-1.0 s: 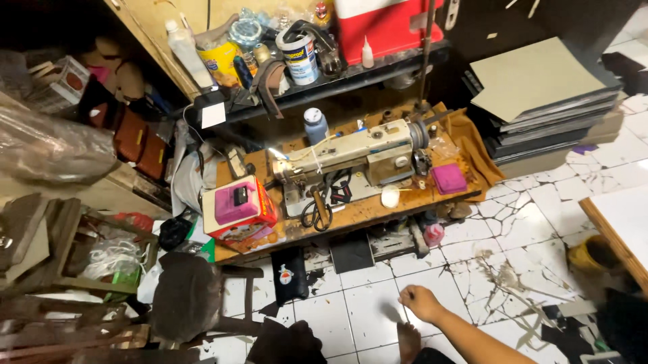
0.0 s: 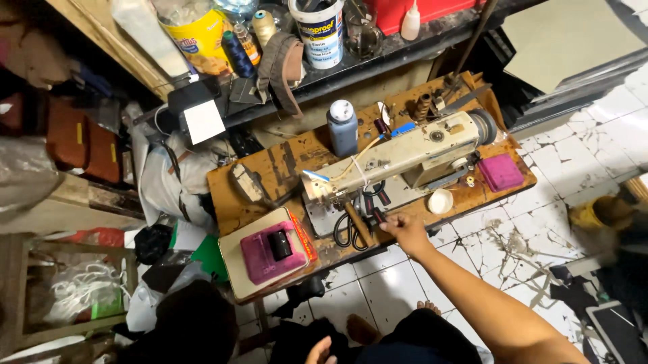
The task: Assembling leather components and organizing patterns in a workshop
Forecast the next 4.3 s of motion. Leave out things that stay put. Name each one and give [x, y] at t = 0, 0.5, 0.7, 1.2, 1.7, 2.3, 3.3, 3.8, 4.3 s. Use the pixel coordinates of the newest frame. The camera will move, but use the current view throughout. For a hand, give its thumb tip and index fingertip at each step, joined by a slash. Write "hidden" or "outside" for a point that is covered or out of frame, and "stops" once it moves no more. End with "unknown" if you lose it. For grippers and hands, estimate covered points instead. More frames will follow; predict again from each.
black leather tab with red logo: [378, 215] [344, 258] [335, 261] [310, 253] [287, 236] [278, 248] [276, 247] [274, 246] [271, 242]
left hand: [335, 353]/[328, 338] [352, 264]/[348, 254] [314, 247]/[332, 250] [301, 230]/[305, 226] [249, 225]/[267, 216] [272, 235]/[274, 227] [270, 233]/[272, 229] [261, 239]/[263, 236] [256, 247]/[255, 242]
right hand: [382, 225]/[386, 224] [356, 271]/[362, 264] [348, 274]/[355, 266] [322, 256]/[323, 257] [297, 240]/[295, 234] [281, 240]/[284, 237] [285, 236]/[281, 232] [284, 240]/[283, 234] [283, 242]/[282, 236]

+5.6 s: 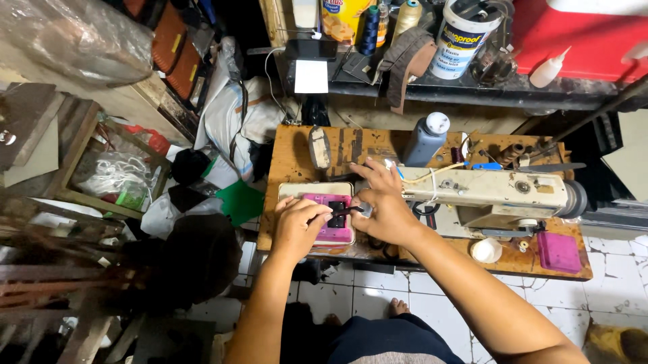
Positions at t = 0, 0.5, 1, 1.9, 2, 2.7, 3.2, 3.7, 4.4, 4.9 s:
black leather tab with red logo: [340, 212] [340, 211] [338, 211] [336, 209] [335, 209] [330, 213] [346, 215] [346, 212] [354, 208] [395, 210]
left hand: [330, 215]/[330, 212] [330, 215]/[330, 211] [324, 220]/[319, 202] [336, 217]/[335, 208] [334, 217]/[331, 209] [319, 219]/[319, 213] [336, 221]/[335, 215] [340, 221]/[337, 214] [353, 218]/[348, 211] [393, 209]/[391, 203]
right hand: [354, 216]/[359, 209] [342, 222]/[344, 208] [339, 218]/[341, 211] [342, 221]/[344, 213] [340, 221]/[343, 213] [342, 222]/[344, 215] [360, 224]/[363, 216] [357, 219]/[361, 210] [365, 214]/[368, 204] [392, 229]/[396, 219]

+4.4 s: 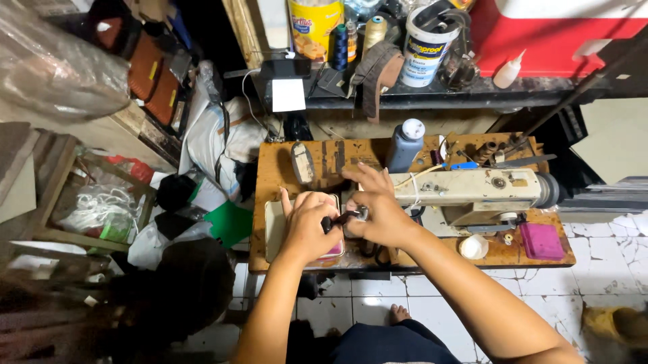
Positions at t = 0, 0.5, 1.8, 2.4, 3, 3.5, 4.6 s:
black leather tab with red logo: [340, 219] [378, 219] outside outside [311, 324] [345, 287] outside
left hand: [340, 229]/[335, 224] [376, 218]/[373, 212] outside outside [307, 320]/[304, 314] [346, 284]/[345, 278] outside
right hand: [351, 225]/[353, 214] [378, 237]/[381, 227] outside outside [361, 298]/[375, 262] [360, 287]/[363, 260] outside

